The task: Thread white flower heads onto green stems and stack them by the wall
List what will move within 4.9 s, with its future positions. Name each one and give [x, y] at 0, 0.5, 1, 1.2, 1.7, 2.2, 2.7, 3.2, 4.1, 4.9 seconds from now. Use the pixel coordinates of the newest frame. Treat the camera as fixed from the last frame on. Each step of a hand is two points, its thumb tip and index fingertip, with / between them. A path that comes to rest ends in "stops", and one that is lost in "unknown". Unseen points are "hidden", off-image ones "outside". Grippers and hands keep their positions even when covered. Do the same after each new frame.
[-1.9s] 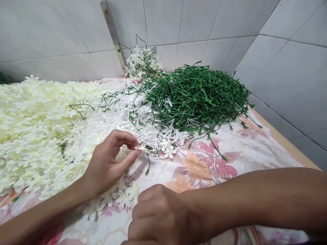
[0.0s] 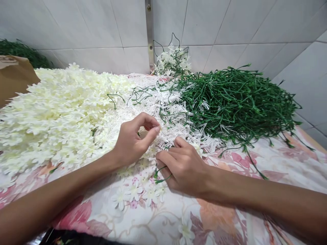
green branched stem: [160, 171] [170, 151] [172, 149] [173, 150] [174, 150] [174, 150] [172, 150] [171, 151] [173, 150] [169, 149]
white flower head: [159, 129] [164, 129] [173, 141] [168, 134] [168, 137] [167, 134] [167, 136] [168, 138] [168, 134] [166, 136]
left hand: [157, 128]/[158, 128] [160, 127]/[162, 129] [165, 142]/[173, 144] [162, 135]/[166, 136] [161, 136]/[167, 135] [160, 134]/[167, 133] [165, 135]/[165, 131] [166, 138]/[164, 127] [167, 136]/[170, 130] [161, 135]/[171, 129]
right hand: [165, 160]/[163, 166] [174, 146]/[171, 152] [178, 143]/[173, 148] [173, 143]/[169, 148] [175, 146]/[173, 152] [178, 148]/[178, 154] [174, 144]/[171, 150] [168, 148]/[168, 143] [172, 142]/[173, 151] [164, 141]/[165, 146]

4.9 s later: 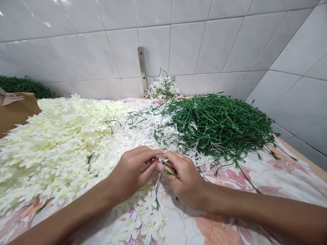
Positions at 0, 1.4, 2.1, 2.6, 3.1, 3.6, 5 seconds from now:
left hand: [156, 159]/[164, 152] [159, 156]/[158, 158] stops
right hand: [159, 165]/[161, 169] [163, 164]/[172, 178] [163, 164]/[170, 177] [164, 165]/[171, 177] [164, 166]/[171, 178] [164, 165]/[172, 178] [163, 165]/[169, 177]

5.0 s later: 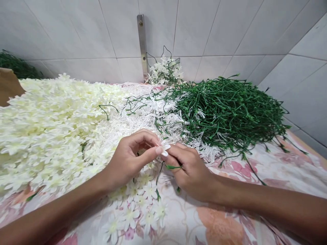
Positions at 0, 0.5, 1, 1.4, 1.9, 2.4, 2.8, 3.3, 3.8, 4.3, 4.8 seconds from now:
green branched stem: [165, 164] [165, 164] [166, 163] [170, 161] [179, 162] [175, 163] [171, 161] stops
white flower head: [164, 148] [163, 148] [162, 150] [173, 138] [189, 129] [188, 134] [178, 142] [179, 140] [181, 138] [181, 145] [185, 141]
white flower head: hidden hidden hidden hidden hidden hidden [158, 143] [161, 150] [163, 145] [161, 147] [161, 152]
left hand: [162, 148]/[161, 150] [160, 145]/[161, 150] [163, 146]/[161, 151] [158, 156]/[163, 155] [165, 166]/[168, 170] [146, 163]/[155, 159] [154, 145]/[154, 148] [155, 141]/[162, 142] [159, 150]/[157, 149] [159, 149]/[162, 140] [159, 149]/[163, 151]
right hand: [166, 155]/[171, 168] [164, 153]/[173, 168] [166, 154]/[172, 168] [171, 146]/[178, 160] [182, 138]/[176, 147] [173, 144]/[178, 151] [162, 154]/[171, 161] [167, 152]/[166, 155] [170, 150]/[167, 148] [170, 150]/[164, 150] [168, 151]/[166, 151]

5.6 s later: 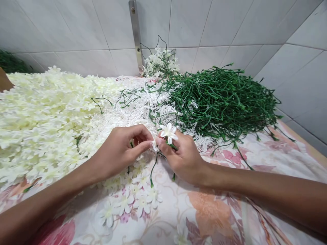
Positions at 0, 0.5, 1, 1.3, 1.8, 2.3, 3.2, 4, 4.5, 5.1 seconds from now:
white flower head: [169, 133] [172, 130] [167, 133] [165, 136] [168, 128] [161, 127] [159, 127] [157, 129] [156, 130] [159, 125]
white flower head: [155, 145] [158, 142] [154, 137] [154, 139] [151, 135] [151, 131] [151, 132] [152, 135] [146, 130] [152, 129]
left hand: [153, 141]/[150, 146] [159, 140]/[160, 138] [152, 135]/[150, 131] [150, 135]/[153, 133] [155, 136]/[152, 136] [151, 133]/[148, 131] [150, 132]/[150, 127] [153, 139]/[149, 136] [152, 140]/[136, 136] [154, 134]/[148, 126]
right hand: [159, 144]/[162, 147] [160, 142]/[160, 142] [159, 144]/[162, 146] [158, 147]/[163, 149] [155, 143]/[160, 141] [163, 132]/[164, 145] [158, 137]/[155, 146] [156, 138]/[169, 151] [155, 139]/[166, 150] [156, 135]/[160, 145]

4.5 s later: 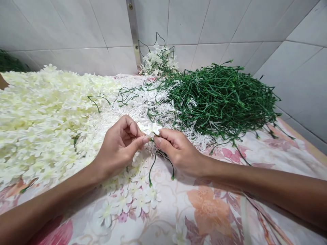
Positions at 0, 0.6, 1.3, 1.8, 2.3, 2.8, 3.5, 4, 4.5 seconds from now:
white flower head: [154, 129] [158, 123] [158, 125] [156, 127] [154, 129] [153, 130] [152, 131] [161, 128] [159, 132]
left hand: [150, 139]/[134, 135] [152, 133]/[146, 125] [150, 135]/[148, 136] [148, 136]/[145, 138] [148, 137]/[145, 140] [147, 137]/[147, 141] [148, 136]/[147, 141] [145, 129]/[147, 132] [146, 131]/[146, 136]
right hand: [154, 138]/[165, 149] [155, 133]/[159, 144] [155, 134]/[161, 146] [155, 135]/[162, 146] [155, 135]/[155, 145] [154, 137]/[154, 146] [153, 137]/[152, 145] [154, 133]/[156, 142] [149, 136]/[142, 137]

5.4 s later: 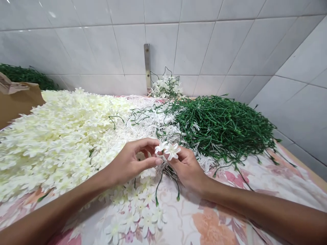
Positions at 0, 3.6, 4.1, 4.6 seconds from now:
left hand: [162, 159]/[162, 149] [192, 100]/[190, 99] [200, 86]/[198, 86] [203, 75]/[200, 75]

